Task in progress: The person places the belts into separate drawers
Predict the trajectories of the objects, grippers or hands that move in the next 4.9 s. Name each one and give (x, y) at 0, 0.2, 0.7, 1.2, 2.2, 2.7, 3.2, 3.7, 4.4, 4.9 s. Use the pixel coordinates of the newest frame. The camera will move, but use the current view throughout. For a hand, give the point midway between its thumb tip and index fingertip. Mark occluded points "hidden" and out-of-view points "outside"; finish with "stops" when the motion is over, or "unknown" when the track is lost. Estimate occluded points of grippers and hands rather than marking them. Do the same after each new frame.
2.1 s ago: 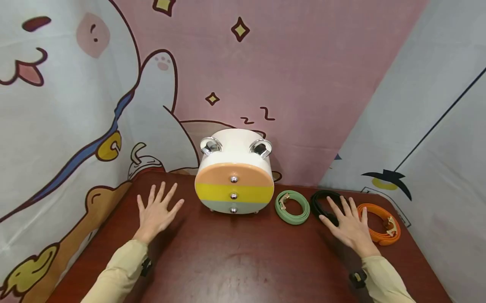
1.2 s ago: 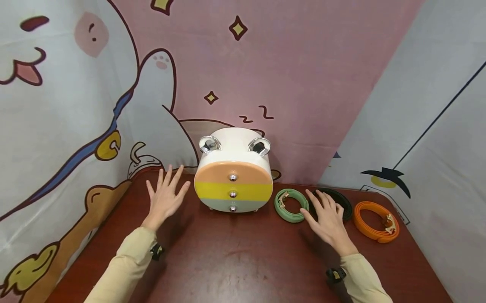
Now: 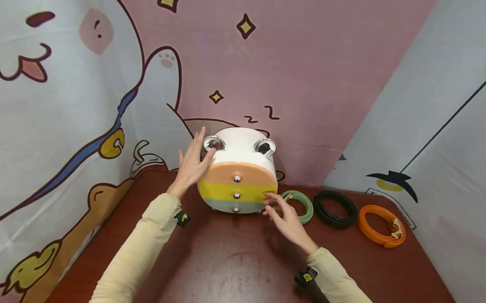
peach drawer with silver knob: (237, 175) (237, 175) (237, 175) (237, 175) (237, 176) (236, 178) (237, 180) (236, 183) (235, 184) (236, 187)
left hand: (214, 138) (219, 136) (226, 140) (226, 144) stops
right hand: (270, 201) (263, 200) (253, 190) (245, 184) (243, 181) (242, 184) (242, 191) (242, 195) (241, 200) (242, 205)

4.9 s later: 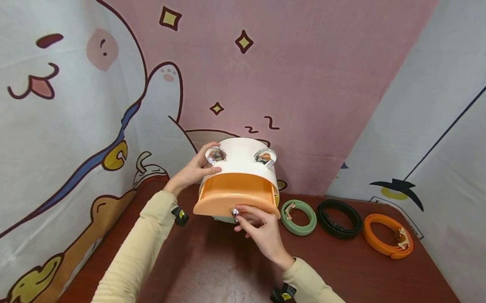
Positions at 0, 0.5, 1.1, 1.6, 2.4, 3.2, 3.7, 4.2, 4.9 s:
peach drawer with silver knob: (237, 196) (238, 199) (236, 204) (237, 207) stops
right hand: (242, 215) (242, 221) (242, 231) (242, 238) (244, 244) (289, 249) (308, 237) (329, 227) (357, 225)

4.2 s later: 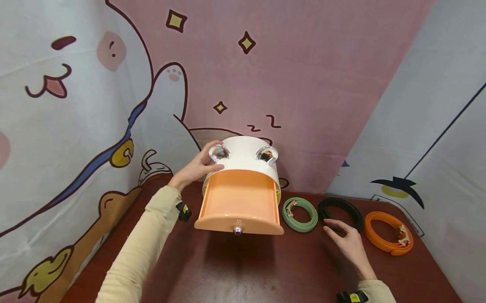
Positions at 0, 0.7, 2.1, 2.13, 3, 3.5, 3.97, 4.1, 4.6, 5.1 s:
coiled black belt: (340, 215) (340, 215) (337, 215) (337, 215) (331, 218) (332, 220) (334, 220) (333, 220) (333, 219) (329, 217)
right hand: (330, 224) (357, 222) (361, 218) (361, 218) (357, 219) (360, 219) (363, 219) (363, 218) (363, 216) (360, 214)

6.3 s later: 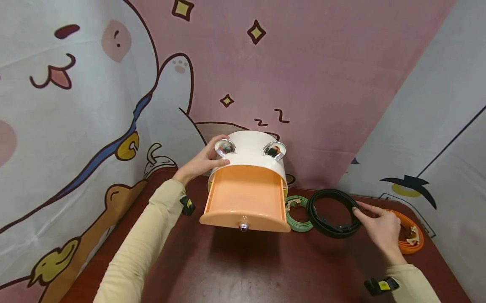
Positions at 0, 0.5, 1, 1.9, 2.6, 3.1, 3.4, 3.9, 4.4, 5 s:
coiled black belt: (334, 213) (332, 208) (330, 204) (310, 196) (288, 195) (274, 193) (265, 192) (257, 190) (250, 190) (247, 192)
right hand: (363, 206) (360, 199) (356, 193) (335, 182) (311, 180) (296, 179) (288, 179) (282, 180) (275, 181) (270, 181)

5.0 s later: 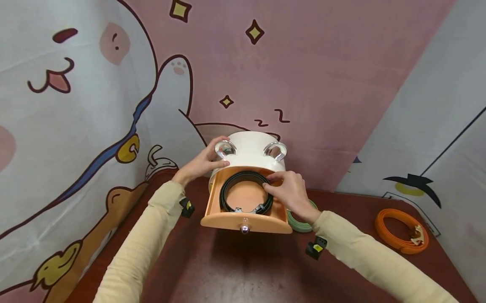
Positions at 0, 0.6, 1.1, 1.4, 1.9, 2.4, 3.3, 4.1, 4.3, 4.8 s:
right hand: (270, 182) (274, 183) (266, 190) (264, 196) (263, 213) (262, 230) (250, 250) (245, 238) (245, 236) (246, 231)

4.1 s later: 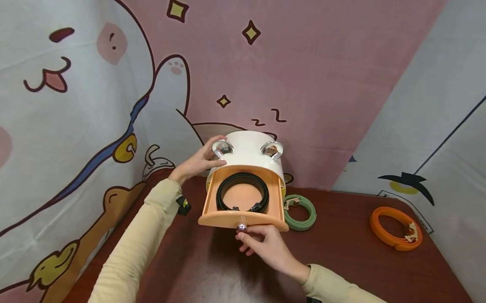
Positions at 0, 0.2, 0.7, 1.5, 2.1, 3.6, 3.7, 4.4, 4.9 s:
peach drawer with silver knob: (244, 201) (244, 202) (244, 200) (243, 197) (244, 194) (243, 186) (243, 186) (243, 181) (244, 178)
right hand: (242, 236) (242, 234) (243, 229) (244, 219) (244, 215) (245, 197) (245, 196) (245, 190) (246, 185)

